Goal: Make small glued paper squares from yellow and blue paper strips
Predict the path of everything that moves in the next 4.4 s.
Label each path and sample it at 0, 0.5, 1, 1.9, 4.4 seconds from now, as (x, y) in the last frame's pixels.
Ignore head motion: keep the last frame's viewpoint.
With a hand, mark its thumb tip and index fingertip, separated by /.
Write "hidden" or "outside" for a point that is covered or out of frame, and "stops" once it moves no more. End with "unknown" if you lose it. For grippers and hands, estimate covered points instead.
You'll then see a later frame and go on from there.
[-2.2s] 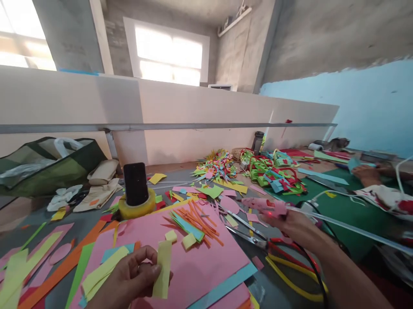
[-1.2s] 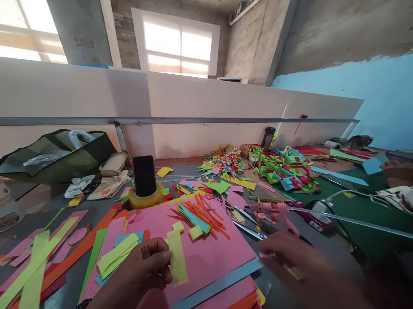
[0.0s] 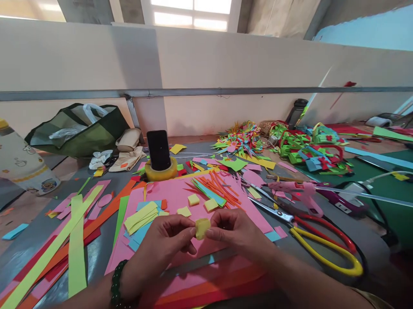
pink hot glue gun: (299, 191) (299, 191) (299, 191) (299, 191) (231, 235)
short yellow paper strip: (203, 228) (203, 233) (204, 247) (208, 215) (211, 216)
short yellow paper strip: hidden hidden (160, 225) (160, 225) (188, 240)
left hand: (202, 227)/(201, 235) (201, 234)/(205, 242) (204, 242)/(203, 245) (154, 195)/(152, 196) (173, 263)/(185, 267)
right hand: (203, 232)/(214, 236) (202, 232)/(214, 237) (201, 241)/(207, 225) (213, 209)/(211, 200) (232, 249)/(247, 265)

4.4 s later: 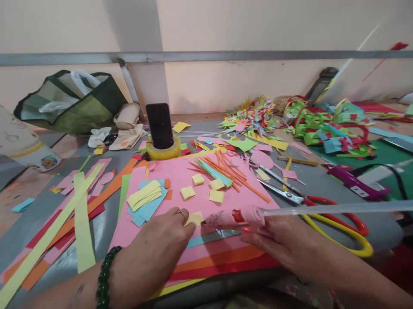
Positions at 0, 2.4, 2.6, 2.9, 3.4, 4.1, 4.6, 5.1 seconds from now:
pink hot glue gun: (242, 218) hidden (324, 184) stops
short yellow paper strip: (194, 220) (192, 198) (197, 203) (209, 220) (210, 213) (213, 224) (238, 205) (199, 223)
left hand: (178, 239)/(190, 243) (189, 193)/(184, 200) (192, 195)/(188, 203) (204, 210)/(200, 219) (210, 218)/(209, 227) (209, 227)/(211, 241) (215, 236)/(213, 216) (199, 220)/(199, 224)

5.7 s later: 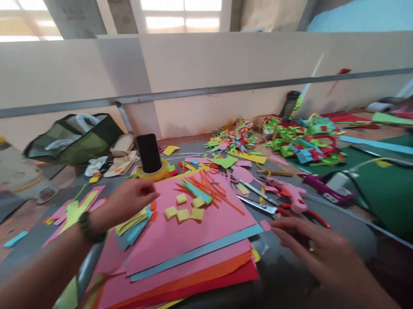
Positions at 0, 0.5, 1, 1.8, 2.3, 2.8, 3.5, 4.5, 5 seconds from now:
short yellow paper strip: hidden hidden hidden (135, 216) hidden hidden (130, 202) (196, 239) (196, 237)
stack of yellow paper strips: (131, 222) (137, 220) (135, 212) (135, 225) stops
left hand: (162, 196)/(156, 203) (142, 225)/(141, 208) (139, 219)/(135, 208) (134, 214)/(124, 221) unknown
right hand: (277, 231)/(271, 228) (261, 227)/(255, 224) (247, 231)/(242, 226) (281, 202)/(280, 201) (273, 188)/(272, 192) (244, 178)/(244, 183) (200, 219)/(195, 217) (256, 220)/(254, 218) unknown

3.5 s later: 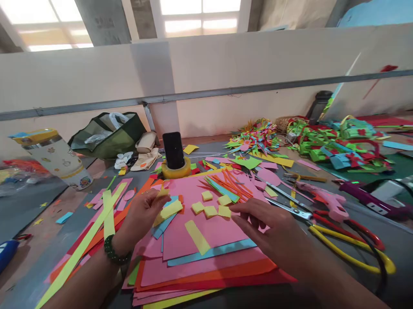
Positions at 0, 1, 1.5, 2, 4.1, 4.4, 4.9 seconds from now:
pink hot glue gun: (330, 202) (330, 202) (330, 202) (346, 184) hidden hidden (340, 191)
short yellow paper strip: (163, 195) (226, 237) (225, 236) (222, 234) (219, 237) (219, 244) (216, 226)
left hand: (168, 195)/(168, 205) (225, 261)/(221, 261) (216, 248)/(223, 257) (228, 275)/(221, 258) (215, 241)/(218, 240) (218, 237)/(219, 250) (219, 225)/(213, 241)
right hand: (238, 217)/(230, 214) (293, 224)/(288, 223) unknown

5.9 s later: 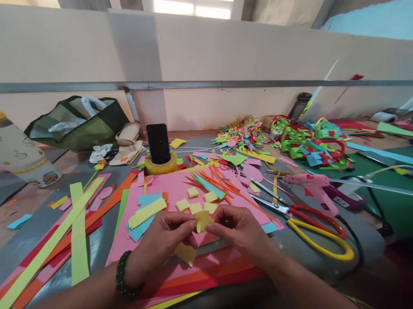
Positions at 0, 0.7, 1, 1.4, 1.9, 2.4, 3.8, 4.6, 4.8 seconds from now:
pink hot glue gun: (313, 184) (313, 184) (313, 184) (313, 184) (313, 184) (313, 184) (240, 221) (222, 229) (230, 234)
short yellow paper strip: (203, 221) (205, 227) (207, 229) (201, 228) (190, 203) stops
short yellow paper strip: (185, 253) (185, 253) (185, 253) (185, 253) (185, 253) (182, 254) (183, 229) stops
left hand: (201, 222)/(201, 238) (206, 230)/(203, 247) (207, 231)/(208, 245) (201, 226)/(196, 230) (182, 204)/(177, 199) (174, 251)/(176, 246) (176, 229)/(179, 226) stops
right hand: (204, 226)/(213, 231) (205, 223)/(216, 230) (204, 224)/(213, 220) (209, 225)/(213, 214) (212, 240)/(210, 240) (197, 264)/(196, 251) (235, 242)/(257, 257) (226, 243)/(241, 255) (238, 253)/(262, 265)

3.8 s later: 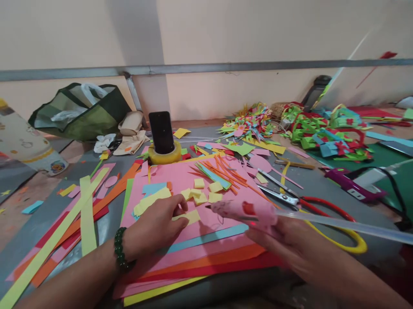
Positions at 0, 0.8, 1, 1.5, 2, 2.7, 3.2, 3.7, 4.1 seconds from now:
pink hot glue gun: (248, 212) (229, 219) (237, 224) (347, 171) (338, 174) (325, 177) stops
short yellow paper strip: (188, 218) (187, 218) (187, 218) (197, 223) (194, 204) (203, 216) (208, 216) (208, 220) (215, 233)
left hand: (181, 218)/(185, 216) (181, 217)/(185, 213) (182, 217)/(187, 215) (199, 219)/(197, 216) (193, 201)/(186, 204) (205, 214)/(198, 218) (206, 219)/(207, 226) (204, 226)/(206, 236) (213, 234)/(211, 239)
right hand: (243, 233)/(264, 248) (233, 233)/(248, 245) (246, 243)/(270, 256) (324, 178)/(343, 195) unknown

